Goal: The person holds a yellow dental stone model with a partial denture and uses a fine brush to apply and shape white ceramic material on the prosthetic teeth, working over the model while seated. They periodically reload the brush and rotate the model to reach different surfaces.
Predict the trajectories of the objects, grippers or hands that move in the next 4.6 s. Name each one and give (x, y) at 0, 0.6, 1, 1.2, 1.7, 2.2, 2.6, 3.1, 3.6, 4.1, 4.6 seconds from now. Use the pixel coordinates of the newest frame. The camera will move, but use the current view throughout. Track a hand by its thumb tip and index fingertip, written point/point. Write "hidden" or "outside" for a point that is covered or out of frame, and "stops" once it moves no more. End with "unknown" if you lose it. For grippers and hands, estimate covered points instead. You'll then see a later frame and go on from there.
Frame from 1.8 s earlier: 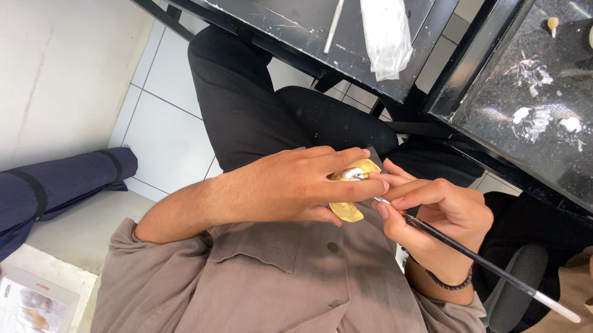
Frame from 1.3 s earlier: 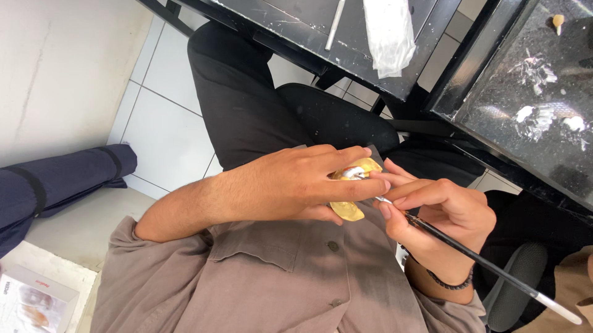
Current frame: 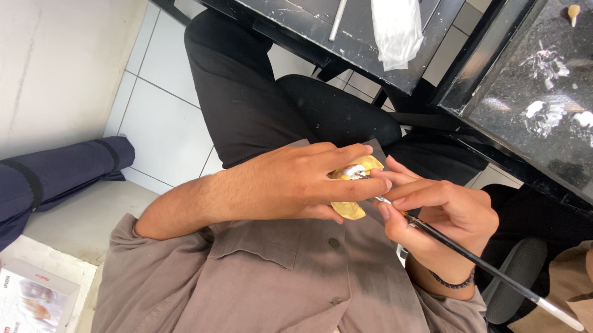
yellow dental model with white teeth: (351, 188) (352, 188) (351, 188) (347, 202) (335, 176) (318, 160) (297, 159) (287, 163) (276, 155) (298, 151) (322, 148)
fine black brush with white end: (473, 258) (474, 258) (476, 255) (478, 248) (563, 176) (499, 148) (441, 123) (373, 93) (391, 83) outside hidden
left hand: (344, 224)/(388, 187) (342, 224)/(391, 187) (342, 227)/(389, 187) (342, 237)/(380, 169) (318, 212)/(349, 122) (296, 196)/(323, 102) (277, 202)/(295, 96) (267, 207)/(285, 101) (260, 200)/(271, 96) (273, 192)/(298, 86) (295, 189)/(321, 81)
right hand: (384, 197)/(398, 203) (386, 197)/(397, 201) (391, 199)/(402, 201) (403, 200)/(420, 200) (551, 171)/(551, 173) outside outside (366, 67)/(374, 53) (389, 70)/(389, 60) outside outside

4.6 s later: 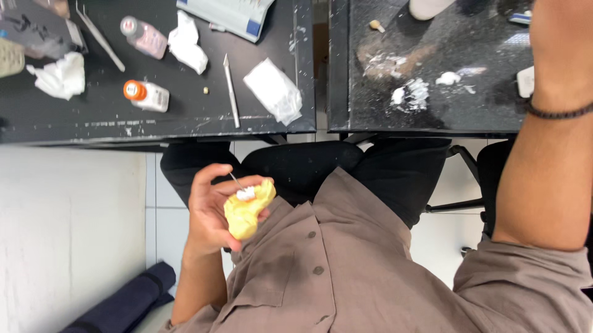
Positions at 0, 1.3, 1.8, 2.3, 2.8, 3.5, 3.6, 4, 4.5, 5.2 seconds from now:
yellow dental model with white teeth: (246, 209) (209, 225) (244, 213) (266, 210) (260, 220) (272, 216) (270, 216) (270, 216) (268, 215) (291, 221)
fine black brush with white end: hidden (443, 117) (553, 98) (508, 69) (511, 75) (546, 88) (546, 87) (545, 87) (552, 92) (378, 232)
left hand: (234, 250)/(226, 163) (199, 268)/(187, 184) (236, 258)/(220, 170) (281, 243)/(247, 166) (260, 256)/(245, 174) (266, 252)/(258, 172) (265, 253)/(257, 173) (265, 253)/(257, 173) (264, 252)/(255, 172) (300, 255)/(279, 176)
right hand: outside/(511, 1) (414, 94)/(412, 87) (539, 78)/(529, 84) (539, 60)/(517, 54) (549, 58)/(526, 55) (535, 64)/(521, 70) (532, 67)/(516, 74) (529, 63)/(513, 72) (541, 67)/(530, 68) (338, 217)/(343, 210)

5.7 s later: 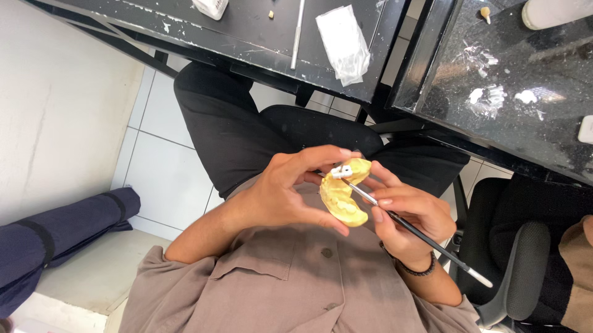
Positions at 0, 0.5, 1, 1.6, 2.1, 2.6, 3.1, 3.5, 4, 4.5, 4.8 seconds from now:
yellow dental model with white teeth: (341, 191) (344, 200) (345, 200) (346, 201) (344, 204) (335, 192) (337, 201) (337, 202) (340, 203) stops
fine black brush with white end: (417, 233) (416, 239) (413, 241) (414, 242) (419, 244) (477, 225) (412, 241) (401, 245) (404, 245) (408, 247) (409, 247)
left hand: (340, 233)/(348, 151) (342, 242)/(352, 163) (343, 243)/(353, 163) (343, 244)/(353, 164) (341, 246)/(350, 163) (328, 229)/(338, 140) (333, 241)/(344, 155) (333, 243)/(344, 152) (335, 244)/(348, 152) (336, 247)/(351, 156) (341, 247)/(354, 162)
right hand: (374, 204)/(382, 199) (375, 208)/(386, 204) (369, 209)/(382, 205) (372, 211)/(385, 206) (380, 213)/(389, 208) (447, 199)/(464, 196) (367, 209)/(382, 206) (358, 212)/(374, 210) (357, 219)/(374, 211) (368, 222)/(383, 214) (366, 218)/(381, 212)

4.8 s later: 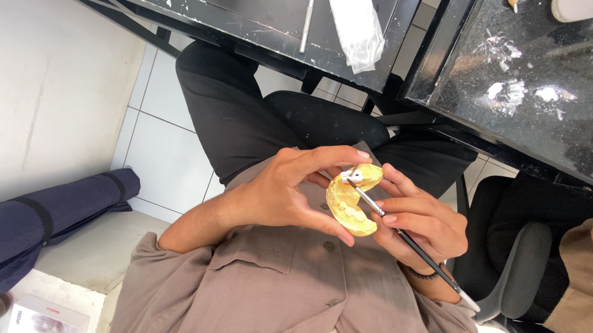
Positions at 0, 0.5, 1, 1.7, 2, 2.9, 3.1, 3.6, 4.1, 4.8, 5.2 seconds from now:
fine black brush with white end: (414, 245) (411, 246) (448, 249) (447, 245) (448, 246) (451, 248) (451, 248) (450, 247) (450, 246) (434, 246) (405, 253)
left hand: (344, 242)/(363, 155) (342, 242)/(362, 156) (342, 231)/(376, 188) (338, 225)/(377, 194) (342, 225)/(380, 195) (343, 224)/(379, 195) (342, 223)/(378, 196) (342, 224)/(378, 197) (341, 222)/(378, 196) (341, 243)/(364, 162) (339, 248)/(356, 154)
right hand: (371, 213)/(388, 208) (369, 214)/(387, 209) (396, 210)/(410, 214) (386, 203)/(398, 211) (385, 203)/(397, 211) (390, 203)/(400, 211) (388, 202)/(400, 211) (386, 202)/(398, 211) (387, 201)/(399, 211) (390, 207)/(403, 208) (361, 229)/(380, 213)

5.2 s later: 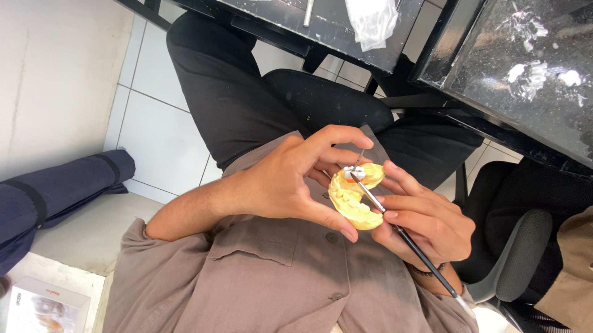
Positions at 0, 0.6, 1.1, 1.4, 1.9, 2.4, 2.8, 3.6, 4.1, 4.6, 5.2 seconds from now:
yellow dental model with white teeth: (352, 195) (352, 197) (366, 194) (368, 191) (366, 186) (365, 185) (362, 184) (352, 203) (351, 203) (351, 203) (356, 204)
fine black brush with white end: (413, 246) (416, 246) (452, 257) (454, 258) (455, 261) (456, 261) (456, 258) (447, 254) (423, 260) (424, 261) (466, 244)
left hand: (346, 240)/(366, 142) (346, 241)/(366, 144) (360, 236)/(380, 186) (359, 229)/(384, 193) (355, 203)/(384, 200) (354, 203)/(383, 201) (353, 202)/(381, 200) (335, 243)/(358, 154) (340, 244)/(357, 153) (337, 244)/(356, 153) (344, 249)/(360, 164)
right hand: (368, 220)/(388, 203) (374, 215)/(394, 206) (406, 211)/(419, 213) (405, 211)/(418, 213) (401, 214)/(416, 213) (403, 210)/(416, 213) (400, 207)/(414, 211) (400, 211)/(416, 211) (377, 222)/(396, 215) (376, 222)/(394, 216) (447, 212)/(469, 206)

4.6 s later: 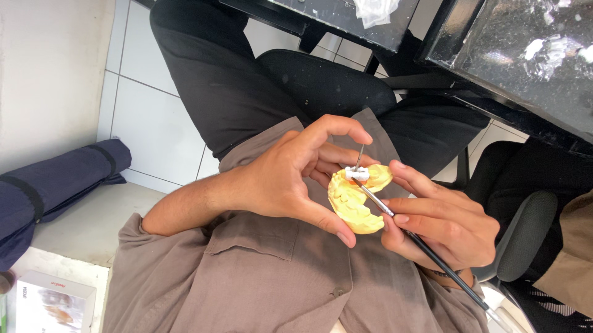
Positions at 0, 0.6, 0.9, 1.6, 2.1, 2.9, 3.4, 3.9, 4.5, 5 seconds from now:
yellow dental model with white teeth: (355, 197) (361, 198) (365, 178) (360, 169) (359, 170) (357, 171) (349, 195) (349, 198) stops
fine black brush with white end: (432, 255) (477, 237) (478, 245) (470, 244) (474, 246) (475, 248) (474, 246) (448, 252) (445, 251) (442, 254)
left hand: (341, 240)/(360, 143) (348, 244)/(364, 156) (359, 214)/(385, 175) (355, 190)/(387, 180) (356, 193)/(385, 181) (358, 195)/(382, 183) (334, 236)/(362, 142) (335, 242)/(364, 141) (339, 241)/(365, 143) (339, 244)/(362, 147)
right hand: (381, 215)/(400, 208) (457, 204)/(480, 198) (421, 199)/(437, 204) (398, 188)/(410, 193) (397, 187)/(410, 191) (395, 187)/(408, 192) (416, 196)/(429, 201) (393, 200)/(407, 201) (387, 201)/(401, 201) (385, 204)/(401, 200)

